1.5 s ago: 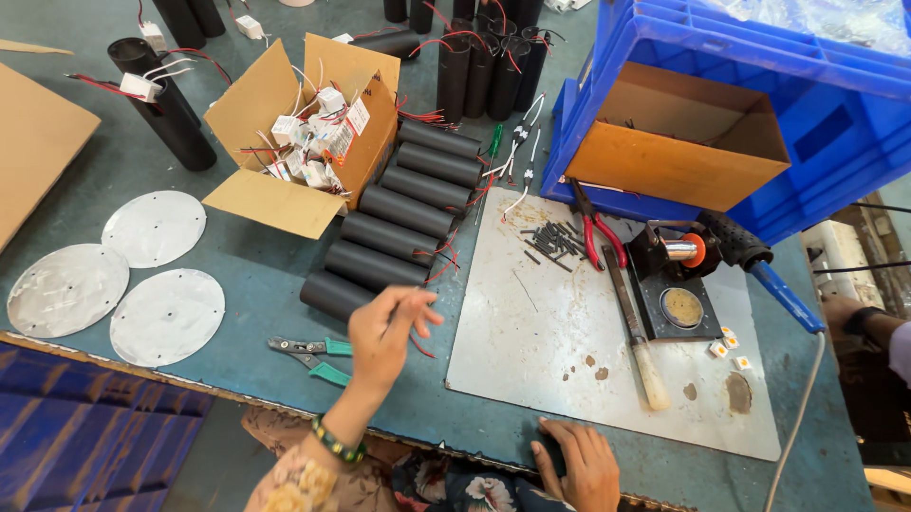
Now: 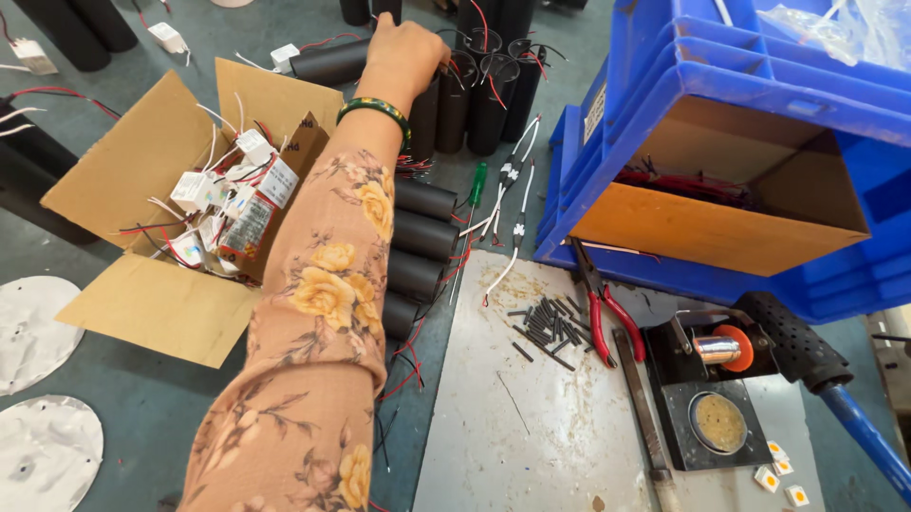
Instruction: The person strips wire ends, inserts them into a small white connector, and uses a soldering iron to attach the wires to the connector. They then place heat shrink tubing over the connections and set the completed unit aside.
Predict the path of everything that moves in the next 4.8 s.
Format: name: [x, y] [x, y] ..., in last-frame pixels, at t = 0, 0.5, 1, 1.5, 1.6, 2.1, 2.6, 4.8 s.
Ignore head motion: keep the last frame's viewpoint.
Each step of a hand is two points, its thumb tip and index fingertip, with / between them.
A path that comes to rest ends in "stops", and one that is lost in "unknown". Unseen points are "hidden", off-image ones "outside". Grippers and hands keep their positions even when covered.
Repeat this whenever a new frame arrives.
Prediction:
pair of black tubes with wires: [434, 111] [410, 130] [398, 189] [346, 186] [355, 181] [385, 208] [381, 214] [356, 300]
left hand: [420, 64]/[440, 65] [416, 83]/[423, 85] [392, 117]/[394, 122] [434, 205]/[421, 195] [438, 216]/[427, 207] [453, 251]/[456, 232] [446, 289]/[467, 243] unknown

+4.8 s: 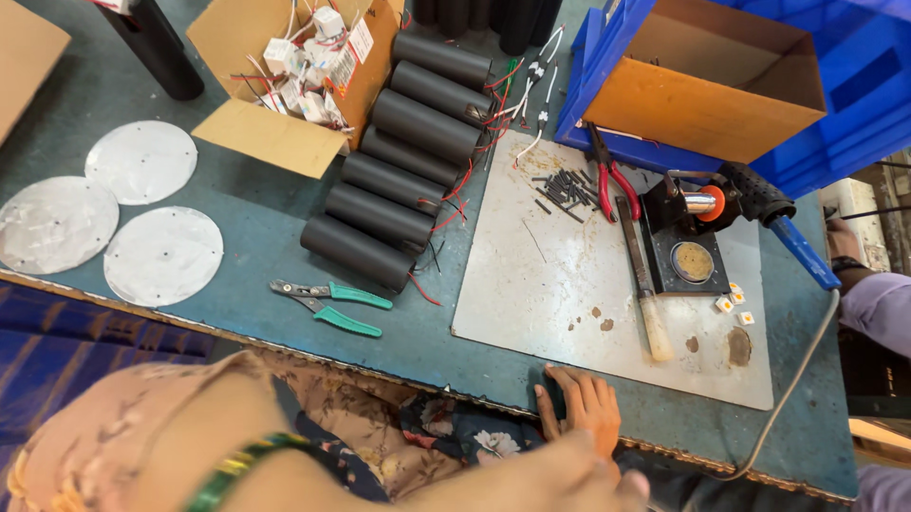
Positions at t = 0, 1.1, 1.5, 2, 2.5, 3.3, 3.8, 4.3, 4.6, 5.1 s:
black tube with red and black wires: [356, 255] [370, 255] [374, 255] [364, 263] [355, 261] [420, 258] [420, 256] [420, 259] stops
small black heat shrink sleeve: hidden hidden hidden hidden [579, 251] [522, 265] [520, 270] [495, 281] [485, 283] [474, 286]
left hand: outside [378, 293]/[404, 247] [403, 300]/[420, 261] [420, 291]/[420, 280] [420, 292]/[416, 287] [489, 274]/[483, 273] [490, 276]/[484, 274] [491, 281]/[485, 272] [495, 287]/[485, 276] [484, 290]/[478, 272]
right hand: [542, 386]/[555, 368] [545, 383]/[554, 365] [557, 374]/[565, 362] [574, 220]/[574, 207] [564, 241]/[561, 231] [535, 262]/[528, 255] [532, 265]/[526, 257] [510, 280]/[511, 267] [505, 287]/[507, 280] [507, 287]/[508, 287]

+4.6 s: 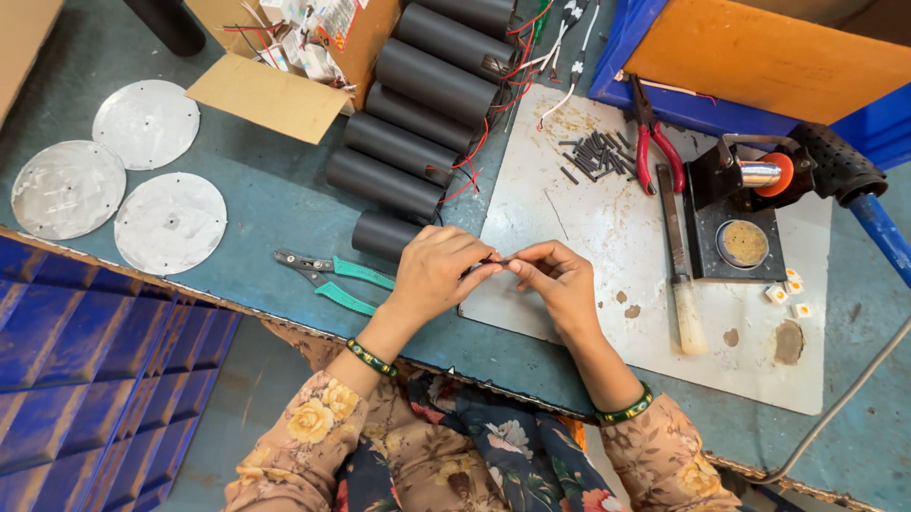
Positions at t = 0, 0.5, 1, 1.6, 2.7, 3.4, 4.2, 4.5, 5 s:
small black heat shrink sleeve: hidden hidden hidden [569, 168] [526, 232] [525, 233] [495, 254] [486, 261] hidden
left hand: [500, 270]/[489, 257] [488, 273]/[482, 252] [482, 260]/[477, 254] [477, 266]/[471, 243] [484, 259]/[491, 248] [485, 259]/[492, 248] [493, 260]/[489, 251] [479, 276]/[480, 253] [479, 269]/[484, 245]
right hand: [516, 264]/[520, 257] [518, 266]/[520, 265] [544, 241]/[544, 240] [568, 187]/[558, 168] [530, 237]/[533, 221] [530, 238]/[533, 224] [508, 255]/[509, 247] [517, 247]/[514, 248] [521, 243]/[522, 245]

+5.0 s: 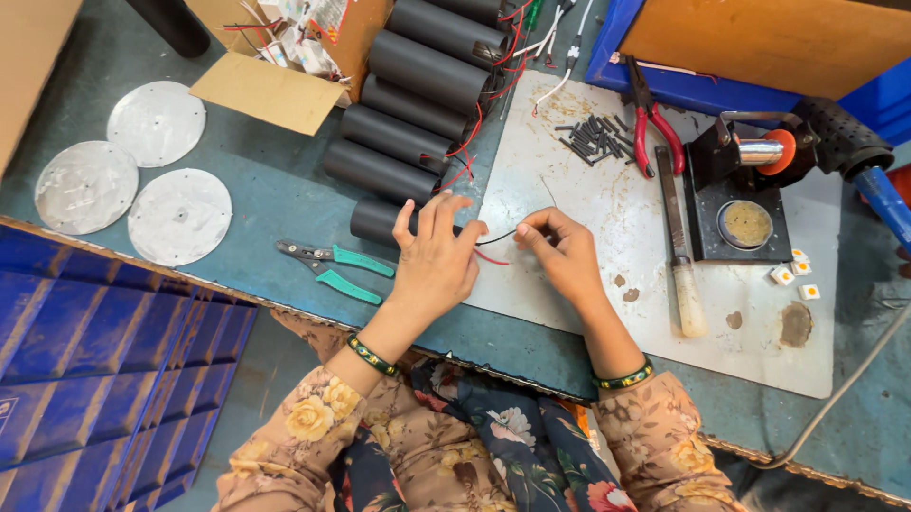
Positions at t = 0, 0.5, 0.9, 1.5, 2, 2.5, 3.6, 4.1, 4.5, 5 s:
small white connector module with wires: hidden hidden hidden [298, 45] [279, 83] [502, 283] [578, 321] [563, 341] [576, 341] [599, 345]
left hand: [479, 256]/[482, 233] [353, 133]/[338, 108] [315, 48]/[290, 32] [309, 50]/[273, 22] [277, 105]/[240, 76] [492, 298]/[482, 260] [526, 330]/[521, 324] [519, 322]/[519, 321] [491, 296]/[506, 302] [516, 308]/[518, 310]
right hand: [521, 230]/[523, 233] [531, 215]/[530, 213] [534, 202]/[530, 209] [532, 202]/[528, 208] [539, 207]/[532, 214] [531, 261]/[520, 246] [659, 316]/[677, 302] [533, 335]/[534, 321] [548, 333]/[551, 324] [584, 329]/[586, 323]

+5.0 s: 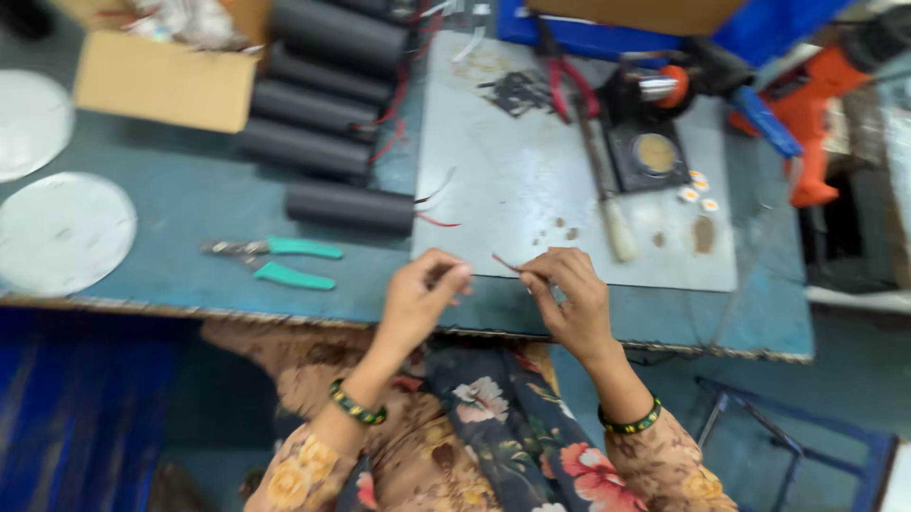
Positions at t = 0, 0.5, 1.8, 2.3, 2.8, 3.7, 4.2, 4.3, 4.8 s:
small white connector module with wires: [549, 286] [724, 185] [717, 167] [592, 228] [540, 242] [545, 239] [544, 238] [544, 239] [552, 234]
left hand: [462, 269]/[464, 271] [460, 272]/[461, 273] [463, 278]/[460, 279] [458, 279]/[457, 280] [505, 236]/[501, 223] [497, 234]/[495, 228] [498, 227]/[501, 224] [495, 217]/[504, 218] [485, 213]/[490, 205]
right hand: [533, 273]/[534, 268] [706, 162]/[711, 167] [700, 145]/[708, 153] [578, 207]/[577, 204] [525, 228]/[523, 226] [548, 254]/[546, 222] [553, 251]/[541, 223] [553, 251]/[541, 224] [558, 248]/[550, 218]

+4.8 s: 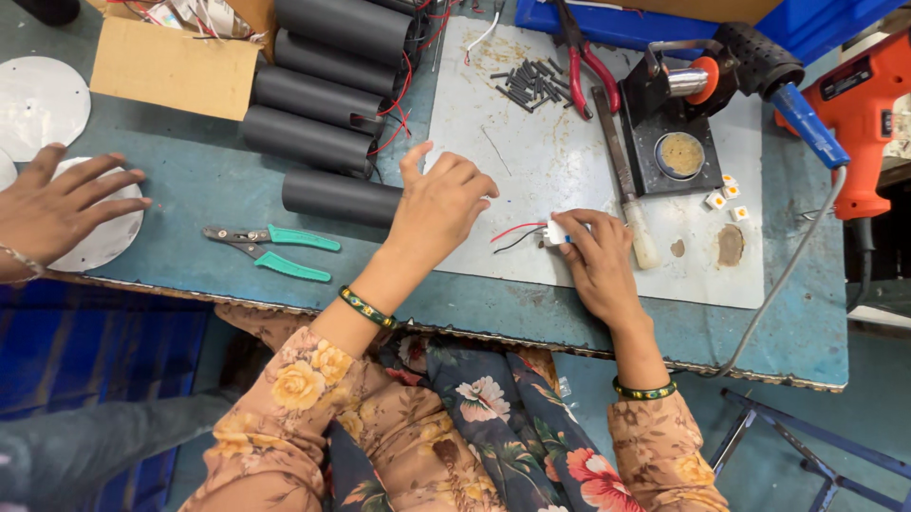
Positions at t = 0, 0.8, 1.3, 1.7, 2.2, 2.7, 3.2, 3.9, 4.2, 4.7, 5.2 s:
left hand: [488, 207]/[492, 199] [504, 212]/[507, 212] [489, 220]/[498, 216] [510, 253]/[514, 242] [503, 246]/[516, 242] [488, 242]/[492, 229] [491, 228]/[490, 225] [482, 207]/[488, 194] [477, 225]/[476, 217] [473, 214]/[473, 217] [481, 215]/[477, 221]
right hand: [563, 247]/[556, 216] [562, 248]/[553, 220] [560, 247]/[550, 217] [556, 247]/[550, 217] [565, 248]/[558, 217] [555, 246]/[553, 215] [550, 247]/[552, 215] [549, 246]/[553, 215] [548, 245]/[556, 213] [504, 229]/[499, 219] [515, 229]/[499, 222]

